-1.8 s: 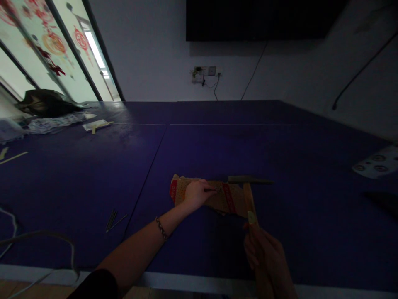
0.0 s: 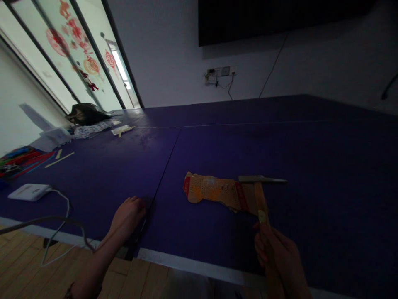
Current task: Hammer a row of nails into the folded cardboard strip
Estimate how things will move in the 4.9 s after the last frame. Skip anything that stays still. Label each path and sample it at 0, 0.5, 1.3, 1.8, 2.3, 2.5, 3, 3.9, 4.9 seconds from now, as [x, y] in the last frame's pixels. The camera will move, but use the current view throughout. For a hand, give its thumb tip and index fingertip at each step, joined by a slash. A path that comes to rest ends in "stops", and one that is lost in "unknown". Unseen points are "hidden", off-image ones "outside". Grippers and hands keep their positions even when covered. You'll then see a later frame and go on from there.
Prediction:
wooden-handled hammer: [262, 213] [262, 213] [253, 214] stops
thin metal nail: hidden [178, 202] [219, 185] stops
left hand: [144, 207]/[144, 213] [178, 206]/[177, 206] [219, 188]/[217, 189] [220, 191]/[220, 191] [218, 187]/[221, 187] [219, 185]/[221, 187] [219, 186]/[220, 188] [219, 189]/[222, 188] [220, 189]/[223, 187]
right hand: [259, 225]/[255, 229] [258, 225]/[253, 229] [249, 223]/[246, 236] [249, 224]/[251, 242] stops

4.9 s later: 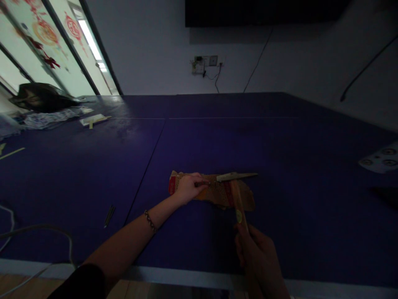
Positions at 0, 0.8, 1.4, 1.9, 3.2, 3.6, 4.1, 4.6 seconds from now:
wooden-handled hammer: [239, 211] [239, 211] [232, 209] [222, 208] [252, 209] [249, 210] stops
left hand: [206, 186]/[210, 184] [208, 186]/[209, 186] [209, 186]/[210, 185] [209, 187]/[208, 186] [209, 185]/[211, 184] [206, 185]/[209, 185] [203, 191]/[206, 175] [175, 206]/[178, 193]
right hand: [235, 223]/[236, 240] [236, 223]/[237, 241] [227, 233]/[231, 249] [220, 233]/[225, 249] [243, 224]/[238, 228] [249, 222]/[243, 226] [244, 216]/[240, 226] [243, 218]/[239, 227]

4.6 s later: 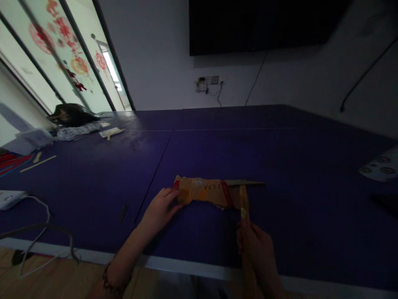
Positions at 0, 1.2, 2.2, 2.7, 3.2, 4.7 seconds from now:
thin metal nail: hidden hidden [198, 182] [202, 186] [203, 189] [207, 189]
left hand: [179, 206]/[182, 195] [127, 218]/[129, 218] [200, 184]/[199, 184] [204, 188]/[204, 189] [203, 190]/[206, 191] [207, 190]/[208, 191]
right hand: [240, 217]/[238, 228] [240, 220]/[239, 228] [235, 219]/[235, 235] stops

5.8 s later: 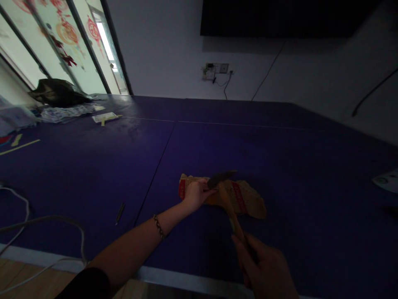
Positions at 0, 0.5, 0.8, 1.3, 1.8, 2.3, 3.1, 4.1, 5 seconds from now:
wooden-handled hammer: [232, 214] [236, 214] [234, 213] [230, 214] [230, 214] [265, 215] [259, 217] stops
left hand: [216, 190]/[215, 194] [215, 191]/[216, 192] [215, 191]/[216, 192] [215, 191]/[214, 192] [215, 191]/[213, 192] [213, 191]/[215, 189] [216, 189]/[215, 190] [213, 197]/[211, 175] [120, 213]/[117, 216]
right hand: [231, 239]/[234, 256] [234, 241]/[229, 246] [232, 239]/[229, 246] [232, 238]/[228, 241] [229, 239]/[227, 242] [264, 229]/[255, 235] [256, 225]/[250, 233] [253, 223]/[249, 233] [251, 223]/[248, 232]

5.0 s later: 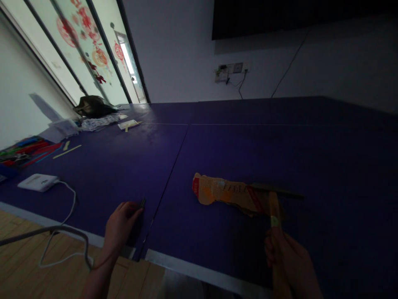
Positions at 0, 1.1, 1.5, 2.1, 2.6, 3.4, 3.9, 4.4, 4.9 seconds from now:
thin metal nail: hidden hidden [156, 207] [174, 208] [194, 190] [213, 181] [215, 178] [217, 185] [219, 187]
left hand: [142, 207]/[139, 209] [149, 211]/[150, 214] [151, 213]/[153, 217] [173, 210]/[176, 209] [193, 195]/[196, 195] [216, 183]/[213, 172] [214, 180]/[217, 179] [219, 189]/[221, 189] [222, 190]/[222, 193]
right hand: [268, 226]/[266, 236] [268, 227]/[267, 237] [268, 226]/[266, 238] [267, 226]/[264, 236] [265, 225]/[262, 236] [261, 226]/[260, 241] stops

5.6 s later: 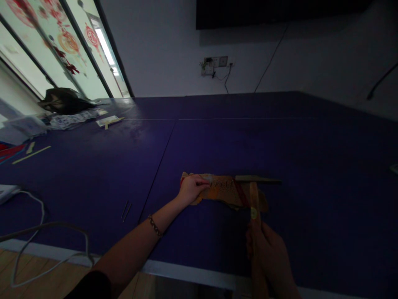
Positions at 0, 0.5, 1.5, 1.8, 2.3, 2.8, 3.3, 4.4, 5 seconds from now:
wooden-handled hammer: [255, 211] [255, 211] [255, 211] [256, 212] [234, 208] [227, 205] stops
right hand: [248, 218]/[248, 234] [247, 218]/[248, 234] [248, 218]/[248, 234] [249, 218]/[248, 231] [233, 233]/[232, 242] [224, 225]/[223, 234] [224, 228]/[223, 233] stops

